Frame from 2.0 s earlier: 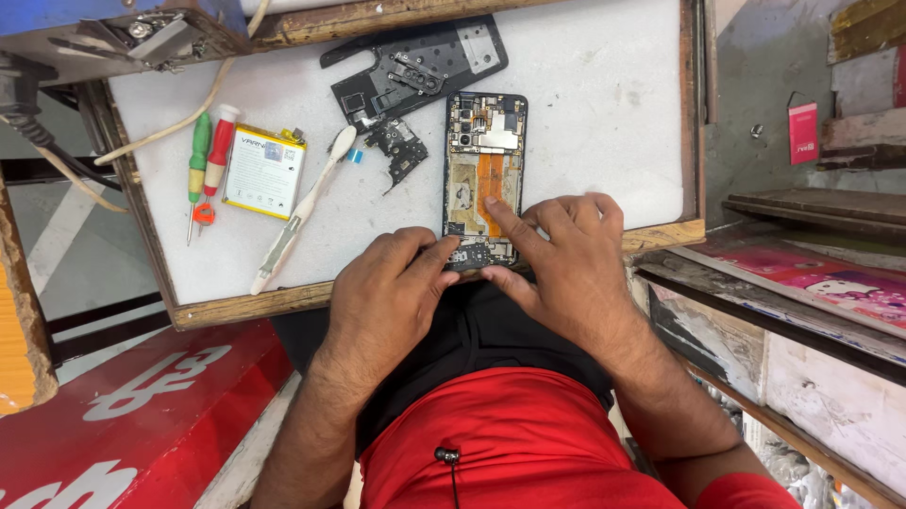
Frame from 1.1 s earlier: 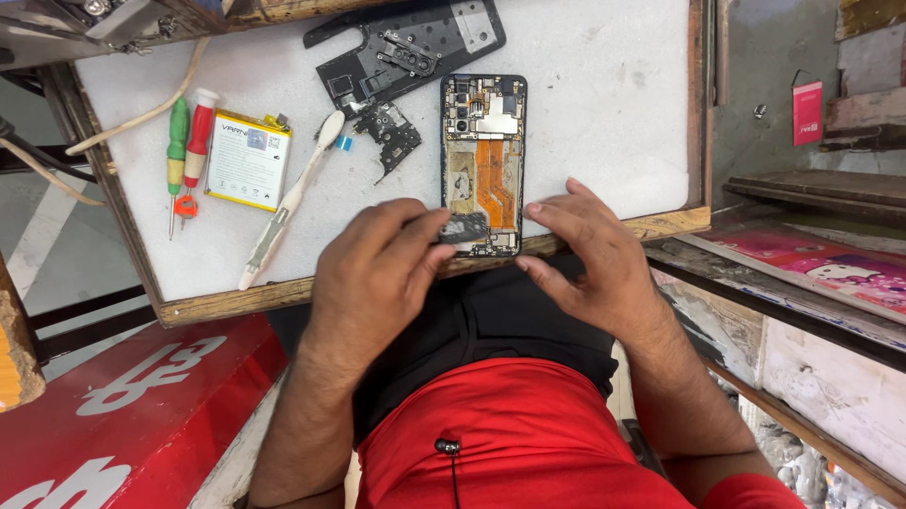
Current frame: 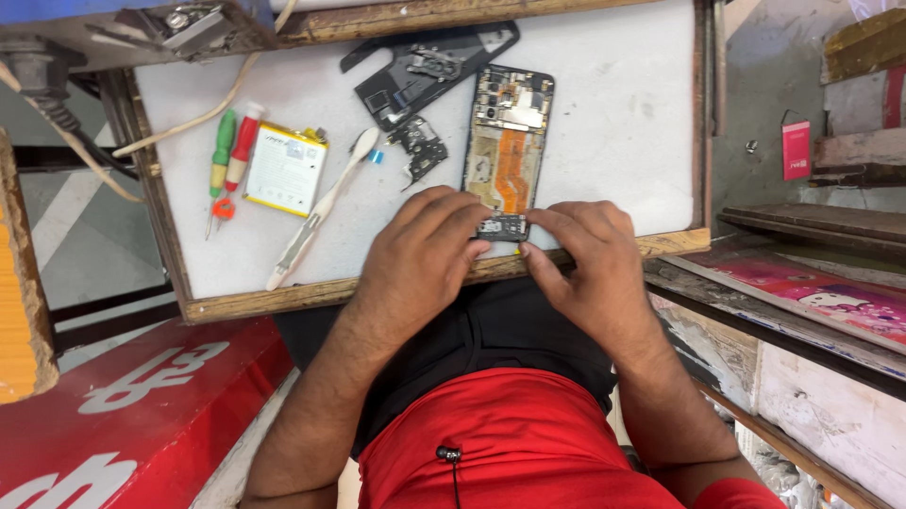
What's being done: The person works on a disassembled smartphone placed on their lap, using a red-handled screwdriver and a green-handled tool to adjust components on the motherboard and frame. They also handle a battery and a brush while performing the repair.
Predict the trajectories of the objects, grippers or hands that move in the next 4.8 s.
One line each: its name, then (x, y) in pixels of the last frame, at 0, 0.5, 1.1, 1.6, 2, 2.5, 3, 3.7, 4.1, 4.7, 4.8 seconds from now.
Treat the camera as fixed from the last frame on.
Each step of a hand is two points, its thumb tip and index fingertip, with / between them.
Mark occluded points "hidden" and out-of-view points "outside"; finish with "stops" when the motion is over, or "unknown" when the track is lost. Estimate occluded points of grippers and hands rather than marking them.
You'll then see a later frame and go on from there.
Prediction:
small black speaker module: (497, 226) (493, 223) (515, 226) (515, 226) (507, 226) (501, 225) stops
black motherboard cover plate: (420, 147) (420, 147) (420, 147) (420, 147) (420, 147) (420, 147) (420, 147) (420, 147) (420, 147) (439, 163) (436, 173)
left hand: (488, 248)/(482, 206) (476, 245)/(473, 205) (505, 246)/(506, 206) (503, 243)/(506, 206) (486, 234)/(482, 200) (480, 227)/(476, 203) (468, 255)/(479, 217) (462, 251)/(474, 216) (422, 151)/(404, 109) (429, 138)/(393, 88) (421, 153)/(388, 107)
right hand: (527, 250)/(532, 216) (556, 236)/(549, 208) (550, 233)/(546, 207) (539, 237)/(543, 210) (530, 240)/(540, 211) (528, 238)/(534, 220) (521, 235)/(523, 221) (470, 275)/(492, 226) (474, 262)/(491, 224) stops

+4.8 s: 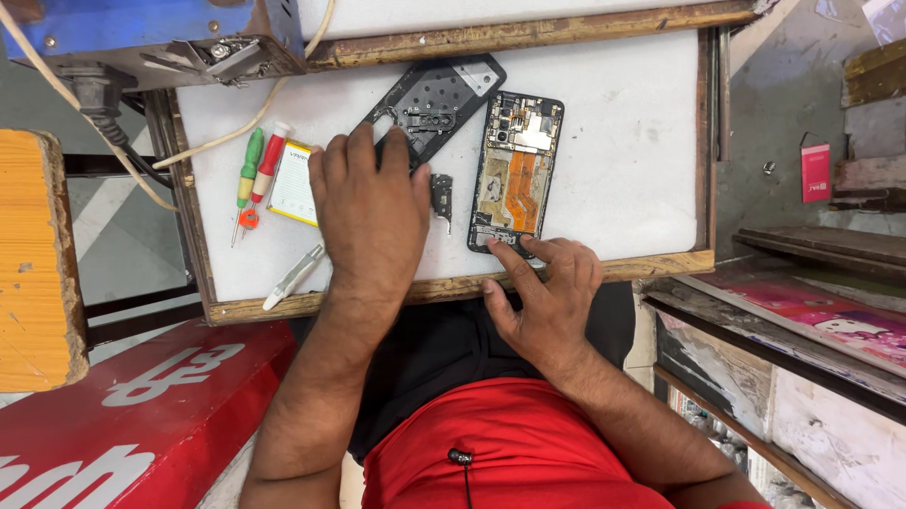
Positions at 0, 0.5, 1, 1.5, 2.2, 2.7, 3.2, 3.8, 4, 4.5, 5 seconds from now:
camera lens bracket: (429, 119) (436, 120) (392, 116) stops
white toothbrush: (297, 276) (297, 276) (352, 212) (317, 218) (308, 208) stops
red-handled screwdriver: (263, 175) (263, 175) (263, 175) (263, 175) (263, 175) (263, 175) (263, 180) (239, 182) (204, 186) (373, 183) (410, 118)
left hand: (427, 175)/(396, 133) (415, 133)/(418, 110) (344, 193)/(324, 183) (308, 237)/(297, 211) (246, 198)/(228, 172) (239, 203)/(223, 179) (271, 197)/(244, 172) (251, 197)/(223, 189) (218, 194)/(196, 192) (402, 196)/(322, 148) (423, 124)/(377, 67)

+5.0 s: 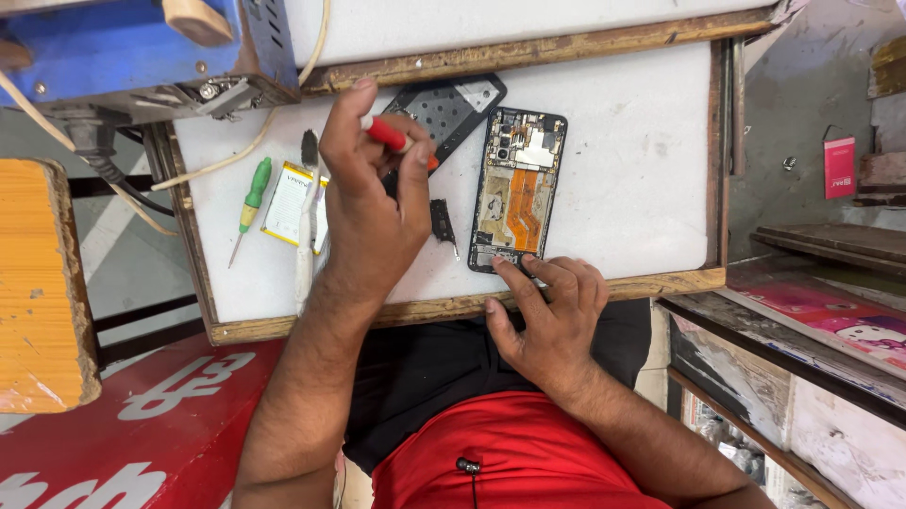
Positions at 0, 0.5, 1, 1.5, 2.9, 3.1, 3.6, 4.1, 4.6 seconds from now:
red-handled screwdriver: (398, 143) (477, 229) (364, 227) (410, 125) (410, 230) (410, 228) (411, 230) (447, 264) (481, 264)
left hand: (414, 144)/(362, 91) (481, 244)/(469, 211) (379, 224)/(351, 193) (432, 118)/(386, 55) (441, 221)/(367, 174) (443, 222)/(371, 172) (442, 225)/(371, 176) (482, 258)/(451, 237) (488, 256)/(484, 216)
right hand: (483, 291)/(493, 255) (496, 300)/(499, 277) (494, 296)/(492, 268) (494, 292)/(489, 265) (464, 299)/(478, 255) (465, 300)/(479, 255) (464, 300)/(478, 255) (473, 306)/(488, 264) (472, 302)/(483, 258)

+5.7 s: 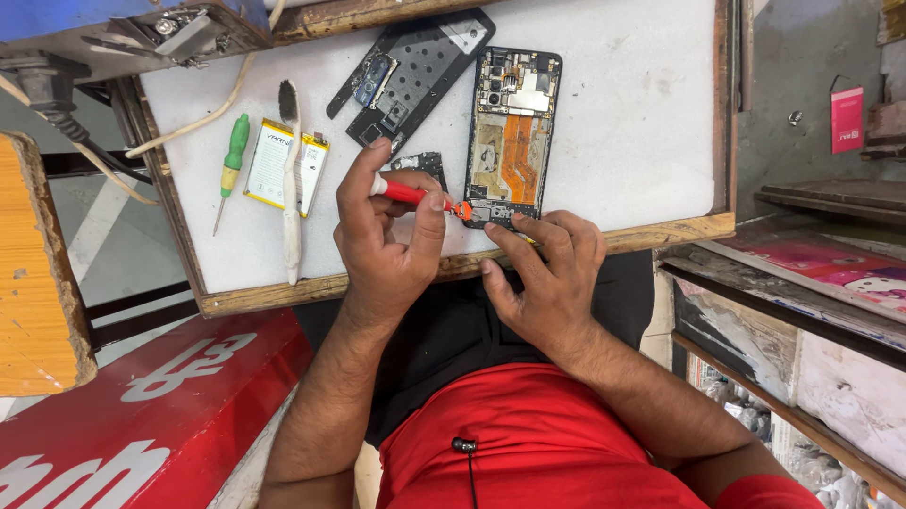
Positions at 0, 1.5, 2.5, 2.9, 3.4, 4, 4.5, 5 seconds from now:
red-handled screwdriver: (419, 197) (477, 222) (480, 222) (419, 203) (407, 184) (408, 188) (423, 207) (468, 217)
left hand: (433, 192)/(385, 146) (511, 234)/(427, 184) (519, 220)/(458, 178) (446, 202)/(377, 163) (428, 181)/(364, 132) (427, 184)/(371, 135) (446, 197)/(402, 173) (485, 223)/(507, 212)
right hand: (474, 248)/(478, 211) (566, 182)/(541, 208) (544, 190)/(531, 209) (538, 172)/(507, 165) (475, 240)/(465, 212) (479, 246)/(472, 220) (481, 246)/(474, 220) (490, 250)/(488, 223)

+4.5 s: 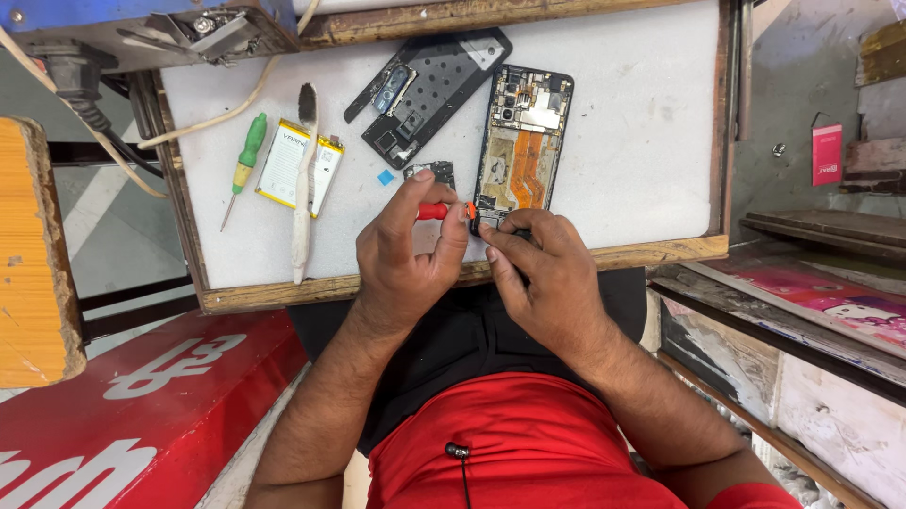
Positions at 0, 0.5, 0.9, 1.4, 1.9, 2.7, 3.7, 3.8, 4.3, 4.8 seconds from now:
black motherboard cover plate: (435, 175) (435, 175) (435, 175) (435, 175) (435, 175) (435, 175) (431, 192) (418, 190) (368, 86) (348, 102)
red-handled screwdriver: (440, 212) (484, 224) (494, 218) hidden hidden hidden (409, 188) (385, 186) (335, 97) (457, 46)
left hand: (460, 204)/(425, 178) (497, 230)/(525, 220) (501, 240)/(540, 209) (503, 245)/(540, 214) (487, 234)/(531, 202) (492, 226)/(512, 176) (424, 211)/(404, 168) (408, 205)/(383, 175) (355, 98)/(349, 70) (485, 55)/outside
right hand: (489, 253)/(484, 228) (498, 257)/(497, 231) (495, 256)/(495, 226) (495, 254)/(495, 230) (491, 250)/(492, 230) (491, 256)/(490, 234) (577, 227)/(564, 215) (577, 225)/(564, 215) (572, 221)/(563, 208) (573, 225)/(566, 216)

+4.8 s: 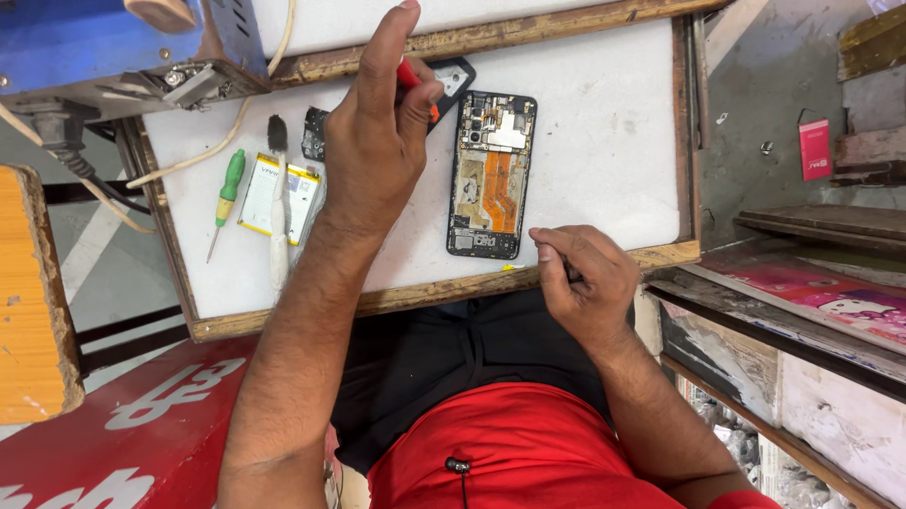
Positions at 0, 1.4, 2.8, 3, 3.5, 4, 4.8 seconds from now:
red-handled screwdriver: (412, 82) (483, 208) hidden (524, 251) (416, 269) (417, 264) (492, 265)
left hand: (442, 87)/(402, 27) (494, 211)/(458, 151) (543, 267)/(518, 251) (534, 262)/(507, 241) (445, 263)/(398, 257) (440, 260)/(379, 239) (522, 270)/(501, 258)
right hand: (546, 240)/(538, 232) (532, 246)/(537, 233) (533, 243)/(541, 236) (531, 247)/(532, 224) (506, 270)/(509, 230) (507, 269)/(508, 231) (515, 269)/(514, 228)

